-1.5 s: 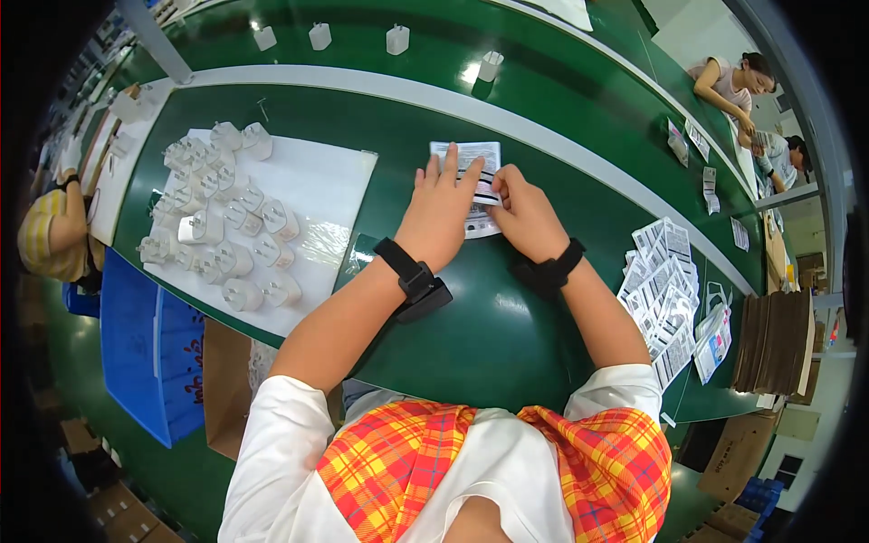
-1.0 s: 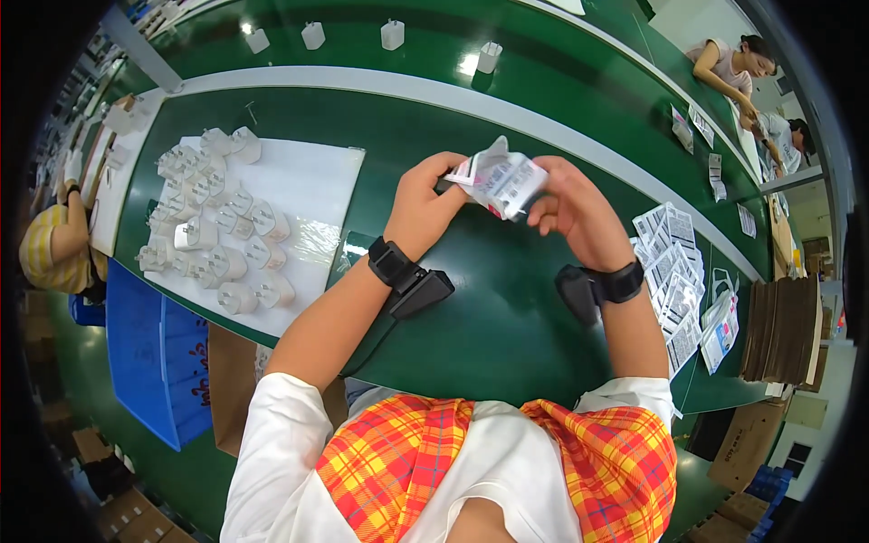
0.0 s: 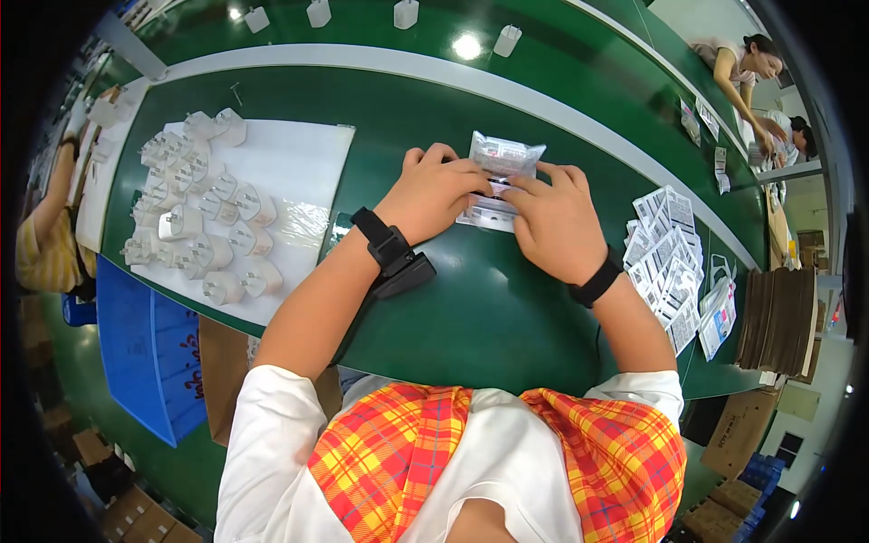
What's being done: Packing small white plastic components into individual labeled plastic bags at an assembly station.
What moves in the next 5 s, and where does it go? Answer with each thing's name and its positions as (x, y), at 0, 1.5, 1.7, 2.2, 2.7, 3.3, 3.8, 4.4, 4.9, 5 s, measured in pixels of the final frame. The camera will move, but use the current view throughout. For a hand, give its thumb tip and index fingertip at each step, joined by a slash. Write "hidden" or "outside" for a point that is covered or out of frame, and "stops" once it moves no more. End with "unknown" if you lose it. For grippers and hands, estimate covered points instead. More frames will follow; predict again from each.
labeled plastic charger bag: (500, 181) (504, 185) (494, 186) (518, 187) (532, 197) (533, 198) (676, 163) (699, 136) stops
labeled plastic charger bag: hidden hidden hidden hidden hidden hidden hidden (678, 332) (495, 190) (491, 199)
left hand: (461, 201)/(485, 190) (469, 211)/(478, 183) (459, 213)/(464, 193) (468, 214)/(469, 191) (489, 223)/(491, 189) (491, 206)/(499, 193) (485, 200)/(491, 180) (470, 195)/(479, 173) (478, 203)/(485, 176) (477, 210)/(481, 175)
right hand: (527, 215)/(508, 201) (690, 415)/(708, 410) (664, 303)/(680, 269) (564, 225)/(542, 200) (568, 244)/(568, 223) (548, 217)/(566, 197) (670, 168)/(687, 165) (671, 342)/(678, 329) (495, 247)/(480, 230) (505, 287)/(491, 272)

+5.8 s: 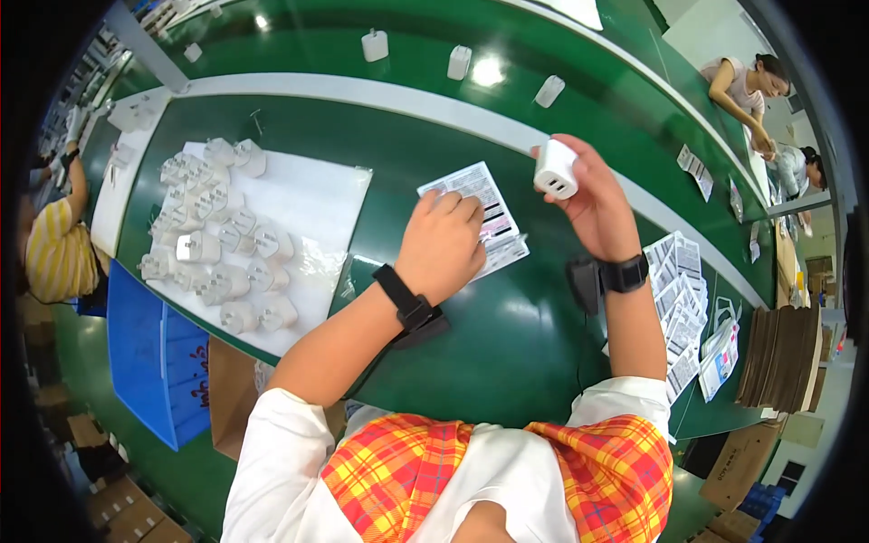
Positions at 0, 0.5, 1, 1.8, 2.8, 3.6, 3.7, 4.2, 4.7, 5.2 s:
labeled plastic charger bag: (478, 217) (469, 210) (463, 204) (508, 198) (510, 228) (523, 245) (531, 241) (580, 226) (615, 194) (648, 162)
labeled plastic charger bag: hidden hidden hidden hidden hidden hidden hidden hidden (662, 382) (673, 366)
white USB charger: (555, 168) (511, 220) (510, 222) (508, 224) hidden hidden hidden hidden hidden hidden
left hand: (477, 236)/(477, 215) (480, 221)/(482, 205) (479, 223)/(485, 192) (497, 184)/(495, 186) (493, 249)/(511, 232) (490, 246)/(501, 232) (486, 244)/(497, 231) (467, 242)/(485, 217) (466, 228)/(482, 204) (471, 234)/(487, 208)
right hand: (574, 161)/(559, 130) (503, 242)/(521, 195) (490, 234)/(505, 203) (541, 204)/(529, 204) (514, 267)/(511, 260) (683, 454)/(696, 446) (683, 409)/(704, 395) (581, 218)/(586, 207) (662, 388)/(671, 377) (678, 369)/(683, 365)

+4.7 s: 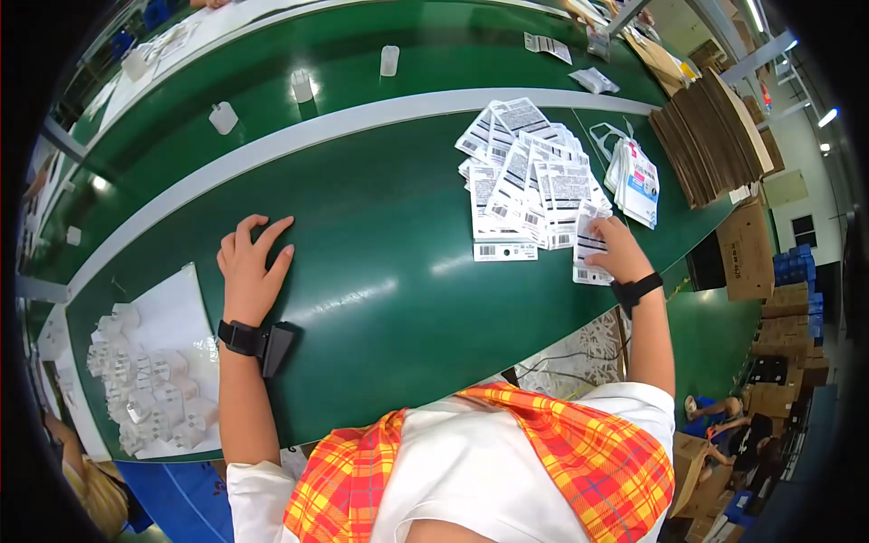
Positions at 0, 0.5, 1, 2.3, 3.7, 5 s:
labeled plastic charger bag: (347, 146) (342, 99) (338, 37) stops
labeled plastic charger bag: (592, 244) (581, 230) (280, 234) (246, 243) (255, 227) (279, 250)
white USB charger: (390, 60) (390, 60) (390, 60) (307, 266) (301, 243) hidden
left hand: (287, 252)/(286, 223) (292, 254)/(290, 223) (304, 248)/(303, 219) (297, 236)/(295, 215) (267, 214)/(287, 213) (328, 262)/(331, 239)
right hand: (596, 250)/(597, 234) (592, 223)/(595, 217) (325, 282)/(326, 269) (333, 258)/(306, 213) (328, 196)/(327, 211) (350, 265)/(344, 260)

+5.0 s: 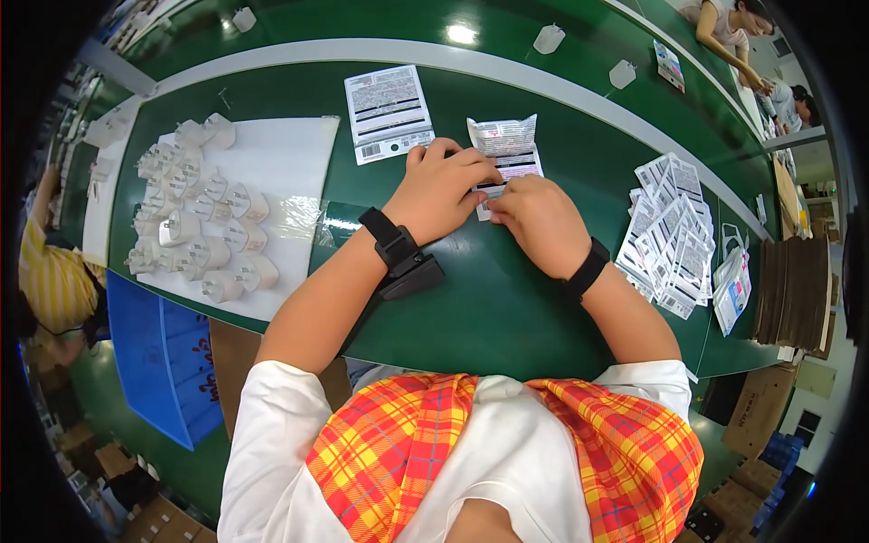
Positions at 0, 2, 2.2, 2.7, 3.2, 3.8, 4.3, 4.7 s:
labeled plastic charger bag: (505, 160) (503, 7) stops
labeled plastic charger bag: (388, 114) (417, 143) (413, 135) (410, 137) (427, 143) (427, 122) (417, 111) (440, 123)
white USB charger: (622, 75) (622, 75) (622, 75) (622, 75) (657, 84) (429, 144) hidden hidden
left hand: (476, 197)/(493, 179) (398, 138)/(406, 119) (396, 131)/(411, 106) (415, 178)/(399, 125) (417, 164)/(426, 130) (428, 138)/(432, 110) (439, 146)/(434, 106) (413, 126)/(416, 96)
right hand: (500, 212)/(498, 205) (429, 130)/(420, 111) (429, 148)/(414, 138) (579, 100)/(575, 72) (661, 75)/(666, 79) (467, 165)/(456, 116) (450, 150)/(458, 119) (451, 136)/(454, 110)

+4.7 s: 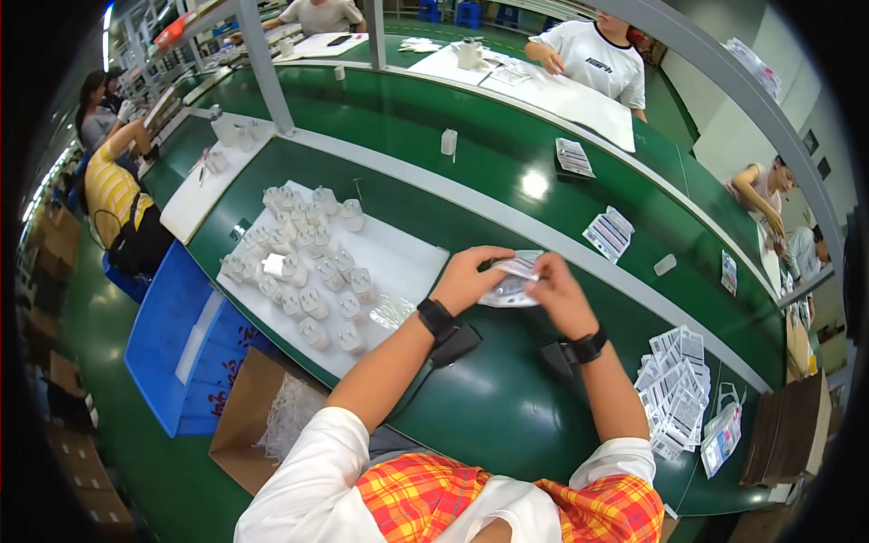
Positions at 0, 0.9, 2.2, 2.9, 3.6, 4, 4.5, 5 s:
labeled plastic charger bag: (516, 278) (557, 273) (553, 308) (539, 301) (663, 223) stops
labeled plastic charger bag: hidden hidden hidden hidden hidden (673, 426) (632, 345) (535, 320)
left hand: (499, 277)/(507, 253) (526, 272)/(533, 267) (532, 330)/(538, 320) (512, 321)/(525, 306) (503, 300)/(510, 273) (500, 299)/(509, 272) (513, 295)/(524, 270) (516, 324)/(529, 298)
right hand: (525, 293)/(533, 274) (570, 282)/(560, 283) (656, 397)/(655, 388) (590, 360)/(599, 327) (686, 344)/(689, 333) (663, 438)/(669, 432) (610, 370)/(620, 353) (524, 389)/(530, 384)

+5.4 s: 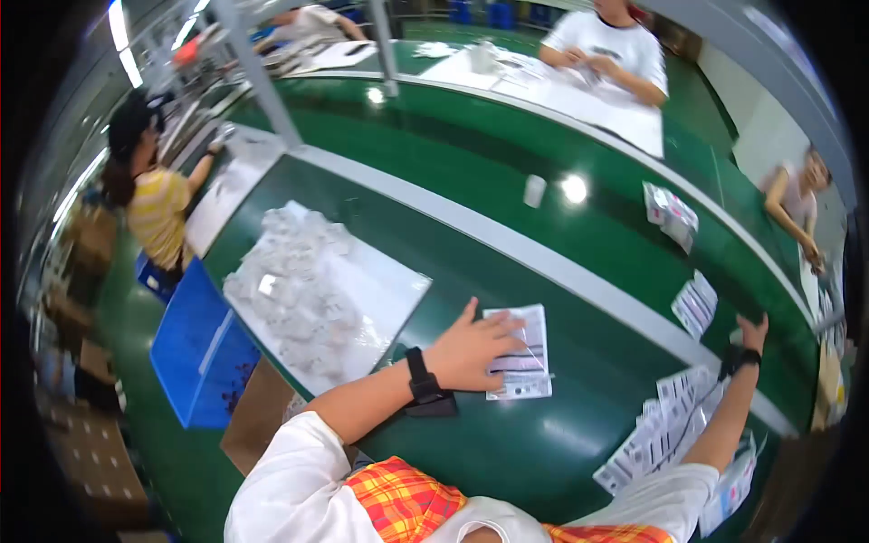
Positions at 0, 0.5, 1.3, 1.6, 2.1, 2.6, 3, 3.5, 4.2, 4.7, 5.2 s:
labeled plastic charger bag: (517, 352) (509, 330) (500, 303) (499, 306) (508, 321) (533, 302) (559, 293) (554, 324) (543, 330) (516, 347) (515, 344)
white USB charger: (737, 337) (718, 270) (497, 359) (503, 350) (512, 336) (520, 323) (543, 326) hidden hidden hidden hidden
left hand: (499, 374)/(522, 341) (498, 348)/(513, 327) (511, 328)/(514, 308) (514, 344)/(511, 303) (496, 318)/(505, 282) (510, 297)/(508, 290) (523, 294)/(526, 300) (529, 334)/(532, 335) (523, 364)/(535, 353) (494, 378)/(510, 347) (487, 365)/(504, 348)
right hand: (738, 312)/(756, 300) (733, 258)/(722, 249) (510, 369)/(507, 337) (509, 349)/(518, 324) (516, 338)/(524, 321) (539, 322)/(542, 301) (573, 307)/(573, 301) (583, 333)/(581, 324) (530, 383)/(528, 378) (700, 536)/(705, 530) (580, 429)/(596, 389)

